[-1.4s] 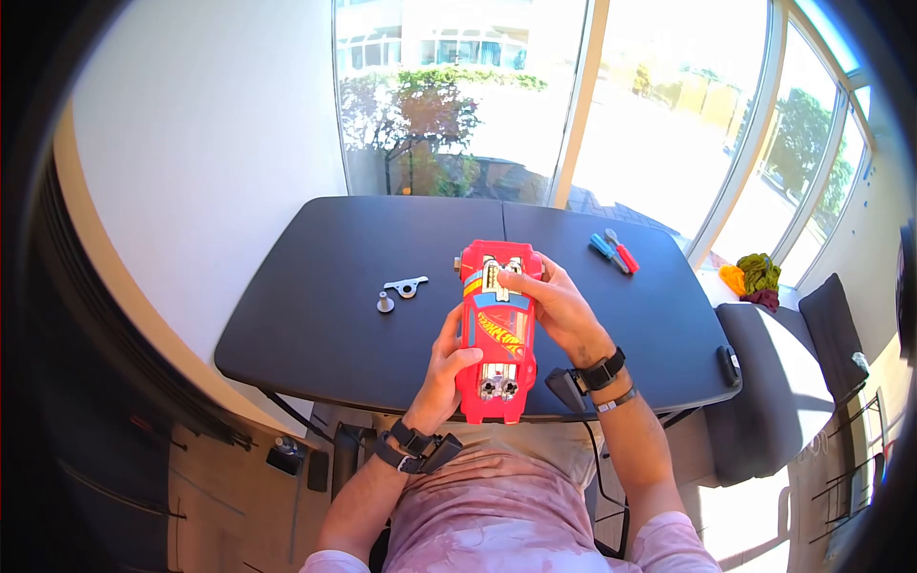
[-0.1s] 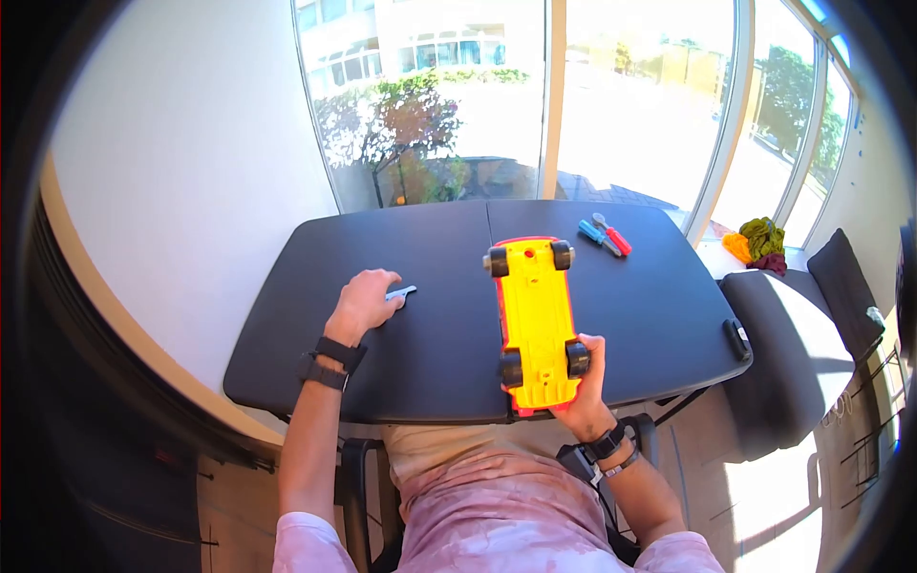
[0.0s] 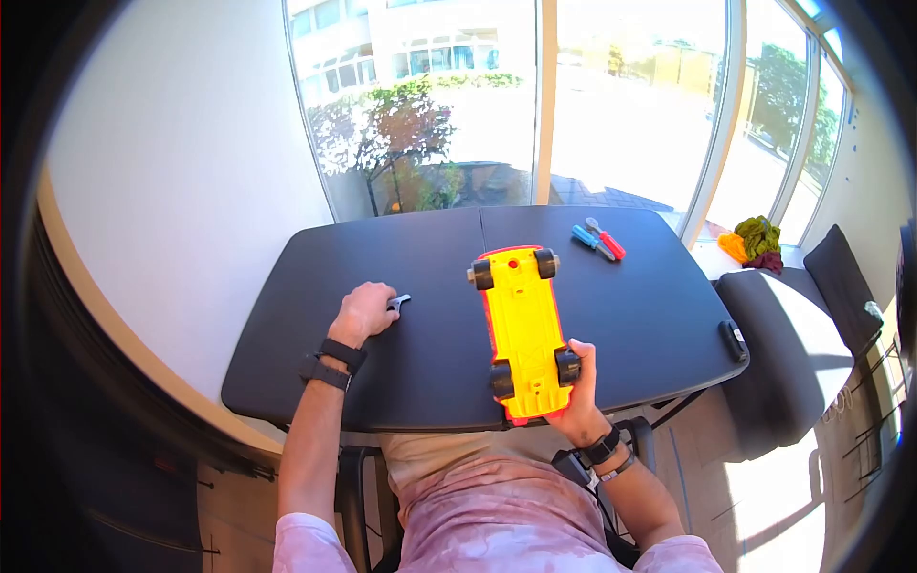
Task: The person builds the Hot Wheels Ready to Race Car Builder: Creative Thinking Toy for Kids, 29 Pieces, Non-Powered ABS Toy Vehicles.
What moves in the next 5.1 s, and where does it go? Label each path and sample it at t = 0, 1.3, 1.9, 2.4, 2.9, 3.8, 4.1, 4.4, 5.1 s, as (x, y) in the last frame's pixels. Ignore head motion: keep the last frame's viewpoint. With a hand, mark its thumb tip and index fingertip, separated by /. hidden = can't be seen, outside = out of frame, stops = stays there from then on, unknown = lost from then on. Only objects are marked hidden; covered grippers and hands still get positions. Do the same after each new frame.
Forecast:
gray plastic bumper piece: (397, 301) (504, 254) (518, 251) (512, 252) stops
gray plastic screw: (370, 326) (370, 326) (373, 326) (431, 265) (520, 258) (513, 261) stops
left hand: (395, 307)/(391, 298) (502, 273)/(500, 237) (375, 332)/(379, 322) (437, 250)/(432, 246) (520, 252)/(522, 241) (511, 273)/(501, 235) (504, 268)/(489, 225) (507, 269)/(484, 223) (504, 272)/(490, 229)

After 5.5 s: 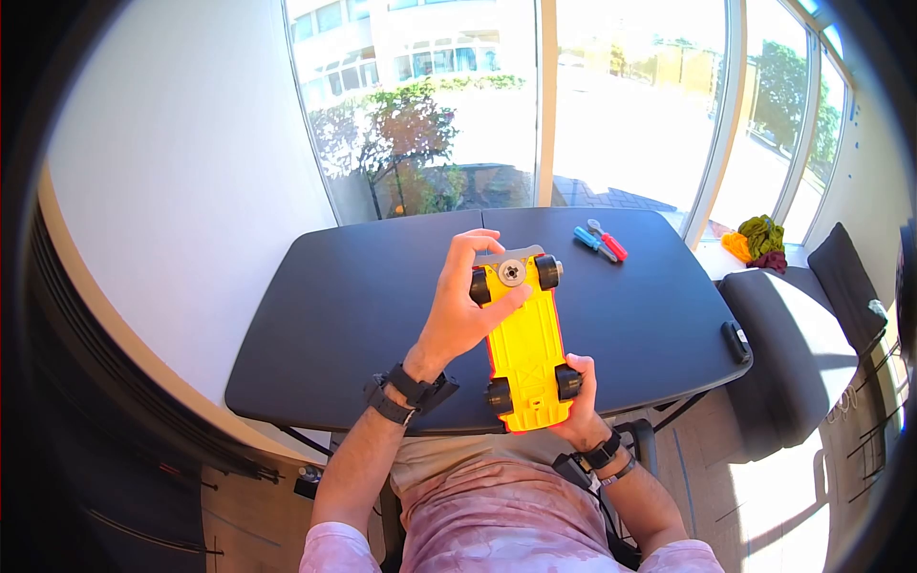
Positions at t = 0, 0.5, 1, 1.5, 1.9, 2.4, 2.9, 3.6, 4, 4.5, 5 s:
red and yellow toy car: (524, 342) (525, 343) (526, 344) (526, 343) (502, 307) (501, 321) (492, 319) (492, 317) (491, 305) stops
gray plastic bumper piece: (510, 255) (513, 254) (515, 255) (514, 256) (507, 325) hidden hidden hidden hidden hidden hidden
gray plastic screw: (512, 272) (512, 273) (514, 274) (516, 271) (508, 339) hidden hidden hidden hidden hidden hidden
left hand: (517, 286)/(501, 253) (514, 286)/(507, 263) (517, 288)/(511, 270) (496, 320)/(498, 288) (482, 335)/(475, 283) (453, 344)/(440, 307) (476, 370)/(474, 333) (480, 351)/(477, 325) (480, 331)/(474, 319) (482, 327)/(480, 325) (481, 329)/(480, 317)
right hand: (570, 354)/(513, 350) (569, 355)/(515, 348) (571, 356)/(511, 352) (572, 357)/(520, 350) (602, 315)/(567, 302) (531, 357)/(516, 331) (507, 372)/(506, 330) (517, 350)/(523, 317) (511, 332)/(517, 309) stops

